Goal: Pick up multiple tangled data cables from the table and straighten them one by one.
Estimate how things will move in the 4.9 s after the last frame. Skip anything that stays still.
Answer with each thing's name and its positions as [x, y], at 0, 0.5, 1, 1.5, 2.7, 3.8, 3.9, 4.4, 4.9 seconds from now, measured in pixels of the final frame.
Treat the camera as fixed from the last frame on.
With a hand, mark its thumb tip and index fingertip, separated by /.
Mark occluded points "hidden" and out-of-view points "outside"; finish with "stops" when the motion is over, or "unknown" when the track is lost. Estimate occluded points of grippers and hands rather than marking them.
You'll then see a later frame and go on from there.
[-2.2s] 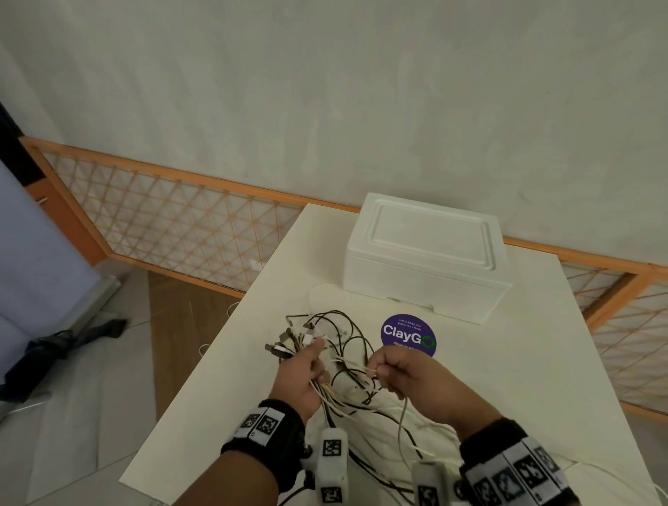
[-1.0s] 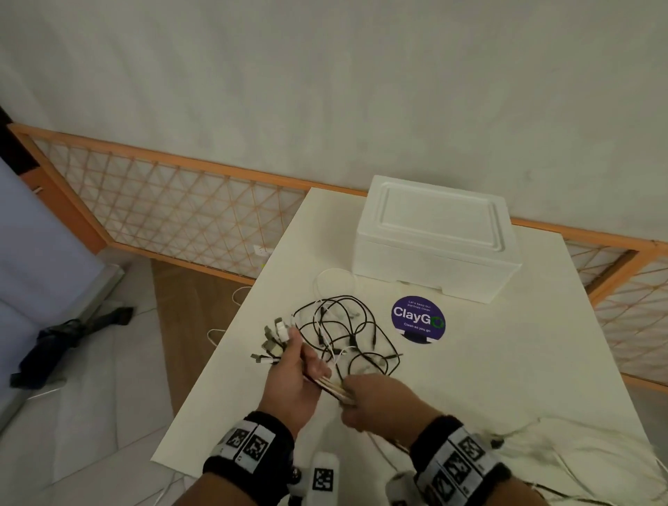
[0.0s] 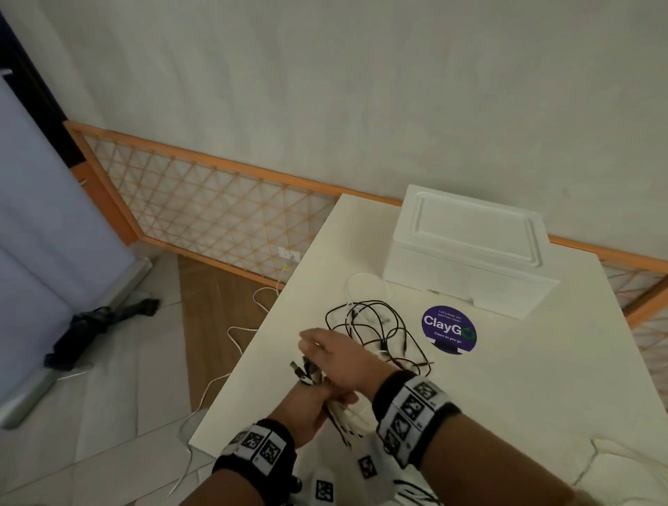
bundle of black and white cables: [336, 415] [326, 431] [341, 423] [356, 410] [361, 399] [361, 392] [359, 390] [341, 414] [341, 412]
white data cable: [384, 342] [384, 342] [383, 358] [395, 346] [380, 355] [372, 353] [369, 348] [396, 358] [374, 390]
left hand: [343, 387]/[352, 382] [337, 398]/[349, 393] [337, 367]/[326, 380] [345, 345]/[352, 355] [374, 347]/[372, 347] [349, 335]/[362, 341] [335, 330]/[353, 339] [283, 337]/[285, 358] [311, 342]/[312, 356]
right hand: [298, 341]/[297, 344] [276, 383]/[269, 382] [428, 347]/[414, 342] [414, 339]/[415, 340] [370, 330]/[367, 333] [356, 367]/[341, 341] [372, 366]/[356, 339] [481, 348]/[494, 348] [435, 375]/[424, 369]

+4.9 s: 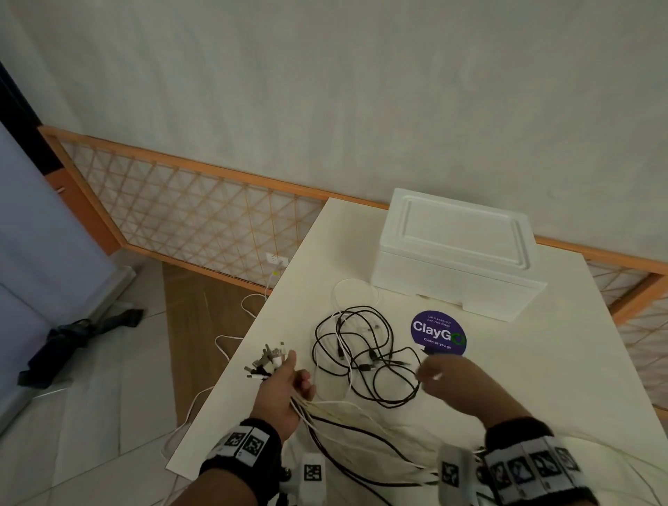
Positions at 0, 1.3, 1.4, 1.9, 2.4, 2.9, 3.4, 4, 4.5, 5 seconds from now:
bundle of black and white cables: [329, 428] [348, 399] [348, 394] [354, 397] [344, 408] [330, 426] [335, 384] [388, 370] [372, 364] [373, 393]
long black cable: [363, 352] [363, 352] [363, 352] [363, 352] [363, 352] [378, 333] [422, 326] stops
left hand: [296, 354]/[297, 369] [335, 341]/[341, 340] [330, 334]/[334, 334] [329, 332]/[336, 333] [317, 342]/[324, 354] [322, 369]/[322, 371] [339, 336]/[351, 346] [338, 322]/[356, 331] [374, 330]/[384, 333] [291, 336]/[289, 355]
right hand: [425, 385]/[414, 379] [374, 389]/[374, 394] [402, 389]/[402, 395] [505, 381]/[499, 385] [483, 338]/[479, 342] [380, 386]/[360, 371] [318, 406]/[320, 387] [509, 421]/[509, 385] [366, 366]/[364, 351] [521, 425]/[521, 417]

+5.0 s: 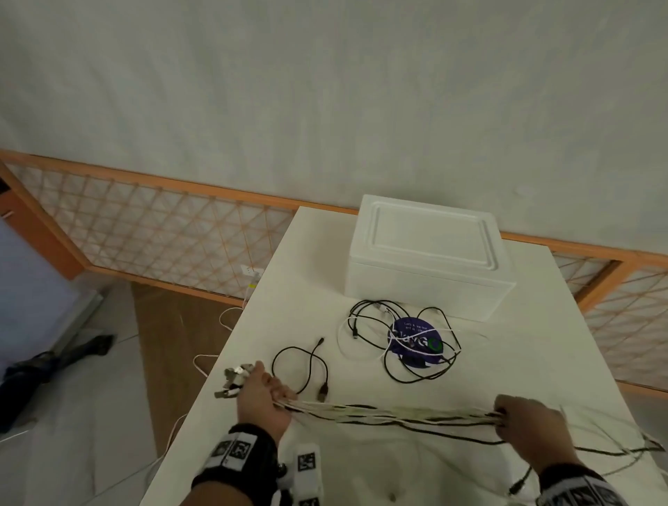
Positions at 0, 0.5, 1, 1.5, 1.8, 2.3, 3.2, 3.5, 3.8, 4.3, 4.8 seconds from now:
bundle of black and white cables: [350, 414] [320, 431] [316, 423] [319, 402] [321, 410] [323, 409] [337, 383] [352, 396] [368, 401] [348, 413] [358, 416]
short black cable: [297, 349] [297, 349] [301, 347] [269, 378] [269, 390] [294, 396] [421, 414] hidden hidden hidden hidden
left hand: [261, 362]/[259, 384] [293, 371]/[293, 387] [300, 373]/[309, 374] [304, 355]/[322, 353] [310, 359]/[330, 357] [272, 349]/[279, 363] [308, 338]/[313, 361] [293, 344]/[296, 360] [305, 345]/[313, 358] [335, 370]/[349, 366] [336, 365]/[340, 389]
right hand: [499, 431]/[498, 423] [345, 393]/[318, 384] [329, 378]/[327, 373] [316, 361]/[309, 358] [317, 366]/[326, 363] [372, 393]/[376, 399] [339, 399]/[352, 400] [424, 435]/[448, 436] [476, 472]/[490, 454] [315, 383]/[326, 376] [376, 356]/[380, 348]

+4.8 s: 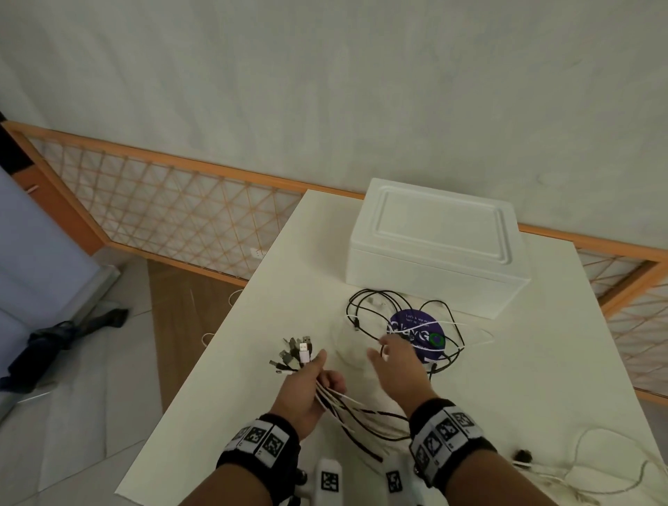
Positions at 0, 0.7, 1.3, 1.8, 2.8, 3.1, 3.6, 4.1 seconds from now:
bundle of black and white cables: [344, 409] [342, 408] [363, 393] [360, 401] [334, 407] [331, 418] [330, 411] [323, 417]
thin white data cable: [402, 330] [394, 328] [385, 351] [383, 366] [388, 360] [414, 349] [463, 430] hidden
long white data cable: hidden hidden hidden hidden hidden hidden [480, 371] [447, 348]
left hand: [326, 355]/[327, 380] [332, 355]/[321, 373] [366, 335]/[371, 335] [359, 348]/[361, 343] [271, 344]/[276, 358] [284, 352]/[272, 364] [258, 341]/[270, 370] [286, 352]/[277, 368]
right hand: [370, 348]/[376, 340] [384, 323]/[386, 321] [377, 318]/[377, 321] [403, 313]/[409, 297] [465, 354]/[466, 353] [527, 304]/[525, 306] [510, 408]/[497, 395] [446, 328]/[455, 309]

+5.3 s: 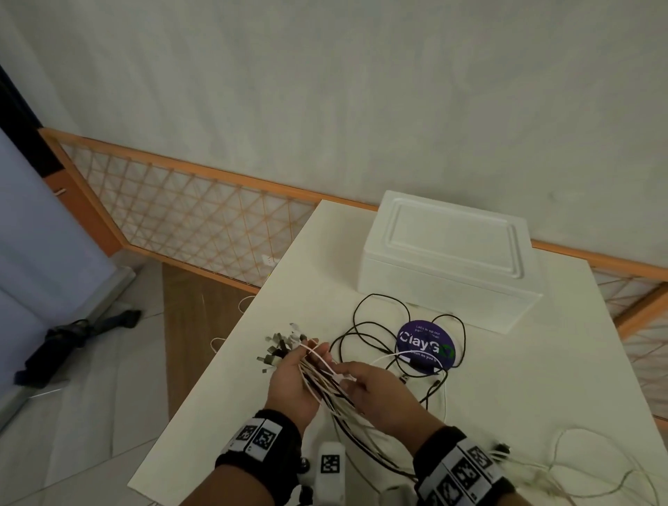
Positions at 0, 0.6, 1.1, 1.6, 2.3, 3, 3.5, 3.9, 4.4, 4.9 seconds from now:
bundle of black and white cables: [334, 402] [334, 423] [349, 422] [363, 419] [363, 413] [361, 409] [378, 430] [377, 417] [356, 418] [358, 422]
long white data cable: [391, 357] [410, 380] [488, 392] [474, 462] hidden hidden hidden hidden hidden hidden
left hand: [311, 342]/[321, 343] [300, 357]/[302, 355] [285, 347]/[292, 359] [321, 348]/[308, 356] [287, 341]/[286, 364] [358, 359]/[379, 377] [304, 347]/[315, 361] [312, 344]/[321, 360] [328, 343]/[330, 362] [304, 343]/[303, 359]
right hand: [338, 377]/[325, 368] [487, 381]/[481, 376] [635, 392]/[634, 397] [605, 499]/[643, 431] [471, 464]/[478, 466] [357, 415]/[355, 398] [498, 494]/[502, 498] outside [406, 410]/[418, 360] outside

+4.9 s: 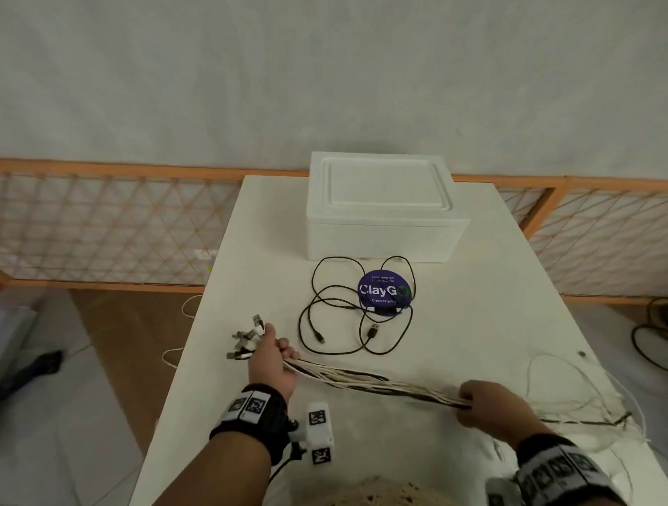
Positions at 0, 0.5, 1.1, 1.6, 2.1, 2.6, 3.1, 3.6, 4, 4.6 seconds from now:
bundle of black and white cables: [344, 378] [335, 383] [342, 372] [334, 376] [335, 373] [334, 374] [328, 392] [328, 403] [329, 397] [328, 389]
long black cable: [354, 305] [353, 303] [357, 303] [357, 273] [358, 301] [363, 307] [354, 299] [354, 302] [352, 339] [343, 345]
left hand: [272, 324]/[276, 339] [290, 319]/[298, 334] [324, 308]/[337, 312] [340, 322]/[338, 326] [309, 311]/[323, 329] [296, 304]/[298, 331] [321, 325]/[330, 326] [330, 334]/[338, 344] [334, 330]/[344, 333] [329, 322]/[331, 321]
right hand: [461, 419]/[468, 414] [381, 328]/[368, 323] [364, 311]/[361, 309] [325, 310]/[318, 306] [329, 348]/[312, 347] [361, 362]/[361, 366] [342, 350]/[343, 336] [368, 307]/[366, 286] [348, 320]/[355, 301] [329, 334]/[334, 329]

